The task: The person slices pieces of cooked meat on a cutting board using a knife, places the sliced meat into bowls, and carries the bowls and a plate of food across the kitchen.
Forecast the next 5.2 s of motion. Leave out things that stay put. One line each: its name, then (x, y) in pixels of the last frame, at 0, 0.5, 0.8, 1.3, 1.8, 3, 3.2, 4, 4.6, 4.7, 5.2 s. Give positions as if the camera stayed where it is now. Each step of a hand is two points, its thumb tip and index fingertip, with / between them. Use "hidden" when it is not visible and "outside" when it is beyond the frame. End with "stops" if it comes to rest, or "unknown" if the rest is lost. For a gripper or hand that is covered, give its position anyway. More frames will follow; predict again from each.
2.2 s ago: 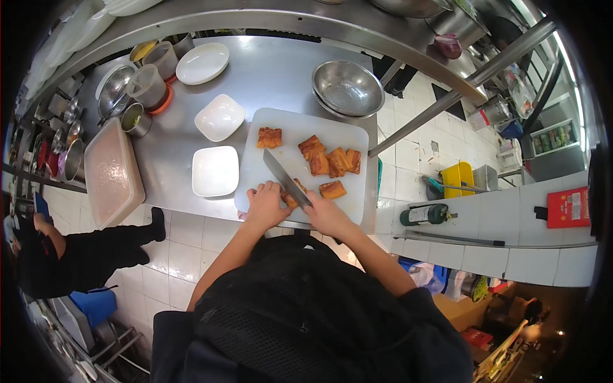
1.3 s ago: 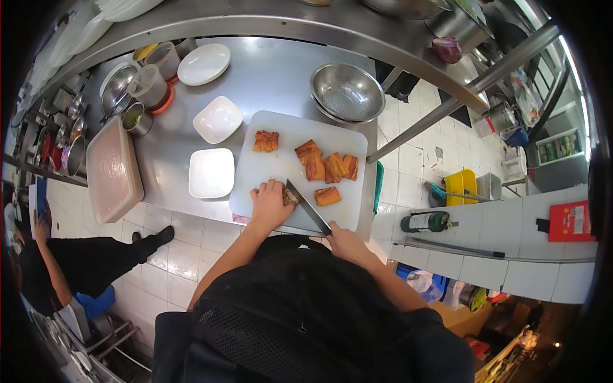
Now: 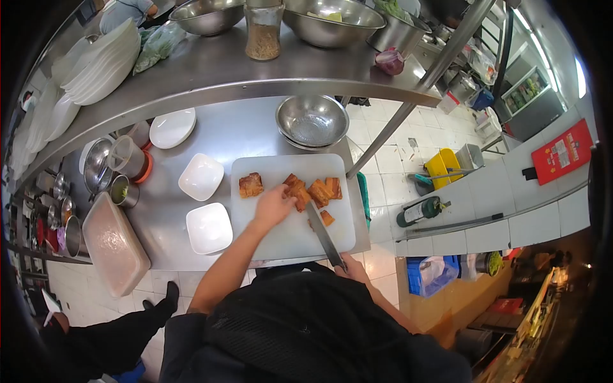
steel cleaver knife: (323, 234) (325, 225) (308, 232) (303, 233) (297, 225) (299, 238) (297, 239) (304, 227) (305, 230) (316, 243) (330, 222)
piece of browned meat: (300, 197) (300, 219) (293, 235) (294, 236) (292, 236) (294, 233) (294, 233) (299, 229) (297, 230) (296, 230) (304, 230)
left hand: (290, 203)/(284, 186) (289, 228)/(285, 221) (285, 248)/(279, 234) (294, 244)/(289, 228) (286, 243)/(279, 227) (285, 244)/(282, 233) (286, 246)/(283, 236) (299, 240)/(289, 220) (299, 238)/(292, 226) (298, 237)/(291, 224) (313, 241)/(301, 213)
right hand: (334, 266)/(335, 260) (337, 261)/(338, 255) (326, 264)/(327, 255) (323, 262)/(323, 253) (319, 252)/(321, 244) (318, 265)/(319, 256) (314, 268)/(316, 260) (325, 253)/(327, 245) (323, 256)/(323, 246) (331, 268)/(332, 259) (344, 255)/(347, 247)

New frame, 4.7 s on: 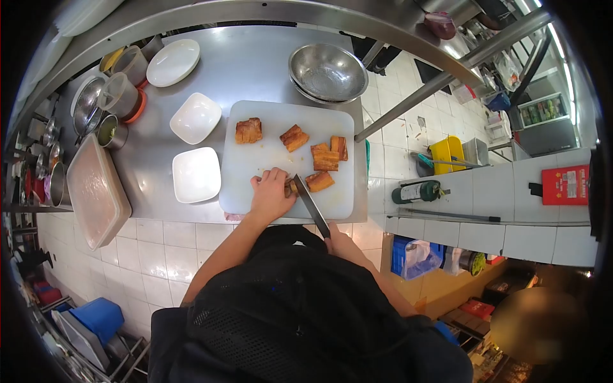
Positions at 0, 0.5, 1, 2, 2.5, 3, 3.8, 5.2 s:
steel cleaver knife: (311, 205) (331, 185) (311, 203) (352, 165) (309, 190) (296, 190) (305, 187) (302, 202)
piece of browned meat: (294, 138) (294, 138) (294, 138) (302, 138) (292, 189) (293, 189) (302, 186) (296, 189)
left hand: (293, 196)/(287, 180) (309, 202)/(301, 169) (286, 211)/(283, 168) (300, 147)/(303, 115) (290, 204)/(287, 168) (287, 202)/(281, 183) (293, 195)/(289, 178) (286, 201)/(284, 189)
right hand: (324, 235)/(326, 225) (340, 224)/(346, 216) (327, 239)/(329, 228) (345, 204)/(349, 192) (326, 227)/(326, 215) (315, 227)/(316, 218) (327, 225)/(328, 215) (320, 238)/(319, 226)

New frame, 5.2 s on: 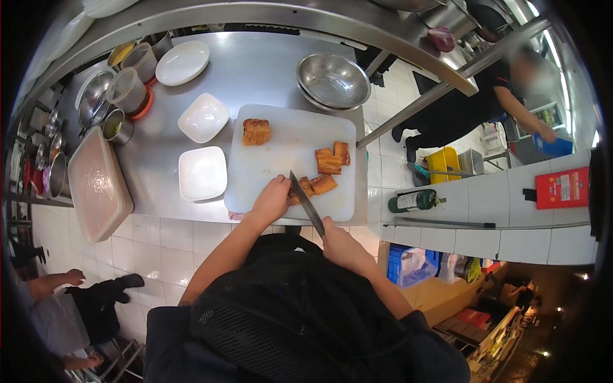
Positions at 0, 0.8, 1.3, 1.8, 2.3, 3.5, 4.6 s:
steel cleaver knife: (306, 202) (282, 157) (276, 157) stops
bunch of sliced meat: (256, 132) (256, 132) (256, 132) (253, 130) (299, 187) (296, 185) (294, 190)
left hand: (290, 201)/(289, 190) (247, 200)/(240, 181) (243, 161)/(233, 132) (246, 140)/(245, 113) (291, 205)/(285, 176) (292, 204)/(281, 177) (297, 212)/(278, 183)
right hand: (324, 237)/(323, 225) (274, 174)/(277, 171) (274, 144)/(278, 123) (263, 140)/(260, 110) (311, 196)/(300, 164) (314, 193)/(295, 166) (306, 201)/(300, 163)

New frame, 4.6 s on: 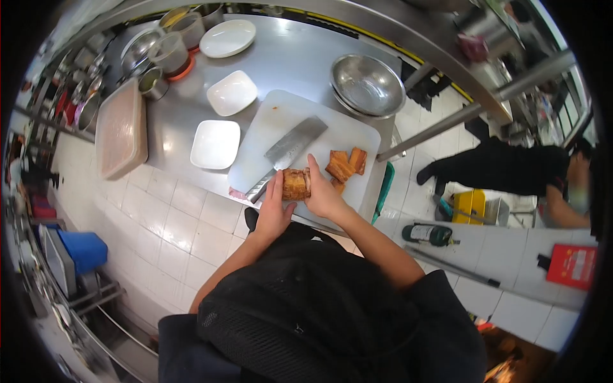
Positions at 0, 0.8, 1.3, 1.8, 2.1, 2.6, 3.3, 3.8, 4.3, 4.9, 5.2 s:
bunch of sliced meat: (296, 184) (297, 184) (296, 184) (298, 183) (298, 181) (303, 169) (234, 92) (236, 94) (238, 100) stops
left hand: (292, 205)/(279, 171) (292, 202)/(282, 169) (293, 201)/(286, 181) (293, 197)/(285, 178) (296, 198)/(288, 174) (286, 173)/(288, 153) (237, 88)/(240, 84) (224, 99)/(243, 83) (231, 101)/(241, 90) (230, 102)/(243, 89) (226, 103)/(242, 82)
right hand: (305, 198)/(310, 158) (303, 205)/(316, 169) (309, 193)/(309, 176) (307, 198)/(307, 163) (306, 198)/(309, 171) (302, 175)/(304, 152) (218, 95)/(241, 80) (228, 93)/(243, 87) (237, 103)/(247, 97) (232, 107)/(246, 94) (233, 110)/(246, 94)

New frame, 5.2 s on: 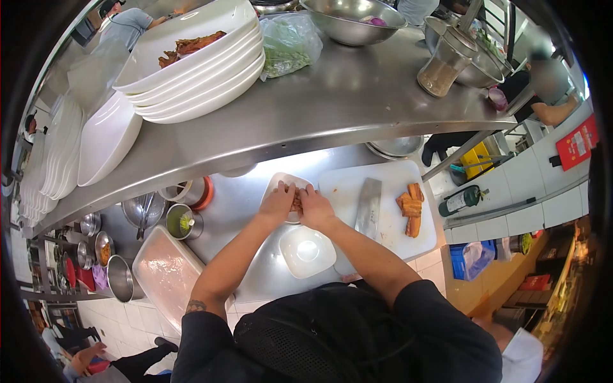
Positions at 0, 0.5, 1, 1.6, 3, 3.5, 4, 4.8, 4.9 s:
bunch of sliced meat: (297, 201) (292, 201) (292, 202) (286, 198) (283, 199) (282, 199) (293, 202) stops
left hand: (287, 209)/(291, 183) (287, 209)/(289, 182) (285, 206)/(291, 180) (277, 205)/(289, 177) (276, 211)/(281, 184) (272, 211)/(276, 178) (281, 215)/(289, 182) (289, 214)/(296, 182) (288, 215)/(299, 188)
right hand: (301, 212)/(302, 192) (290, 217)/(295, 185) (287, 212)/(295, 188) (289, 215)/(295, 181) (283, 210)/(287, 183) (282, 211)/(285, 186) (296, 217)/(306, 176) (289, 217)/(300, 180) (291, 217)/(301, 179)

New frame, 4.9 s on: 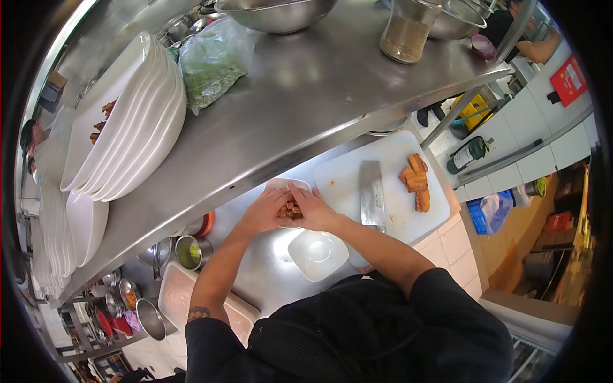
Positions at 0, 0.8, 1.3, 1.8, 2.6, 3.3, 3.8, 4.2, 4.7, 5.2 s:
steel cleaver knife: (372, 199) (372, 199) (375, 194) (445, 170) (409, 226) (372, 216) (370, 222) (403, 223) (409, 205) (418, 227)
piece of browned meat: (422, 200) (422, 200) (422, 200) (423, 201) (393, 233) (389, 234) (389, 230) (392, 225) (392, 228) (385, 228)
left hand: (289, 222)/(292, 192) (289, 222)/(291, 192) (278, 189)/(273, 172) (428, 208)/(415, 201) (400, 245)/(389, 233) (396, 242)/(385, 235) (393, 245)/(383, 237) (397, 235)/(386, 226) (399, 239)/(383, 226) (394, 228)/(390, 227)
right hand: (291, 224)/(292, 183) (327, 227)/(323, 199) (382, 235)/(390, 211) (455, 209)/(456, 193) (442, 243)/(432, 229) (406, 231)/(401, 223) (405, 240)/(401, 231) (434, 238)/(430, 229) (437, 224)/(434, 215) (447, 240)/(443, 232)

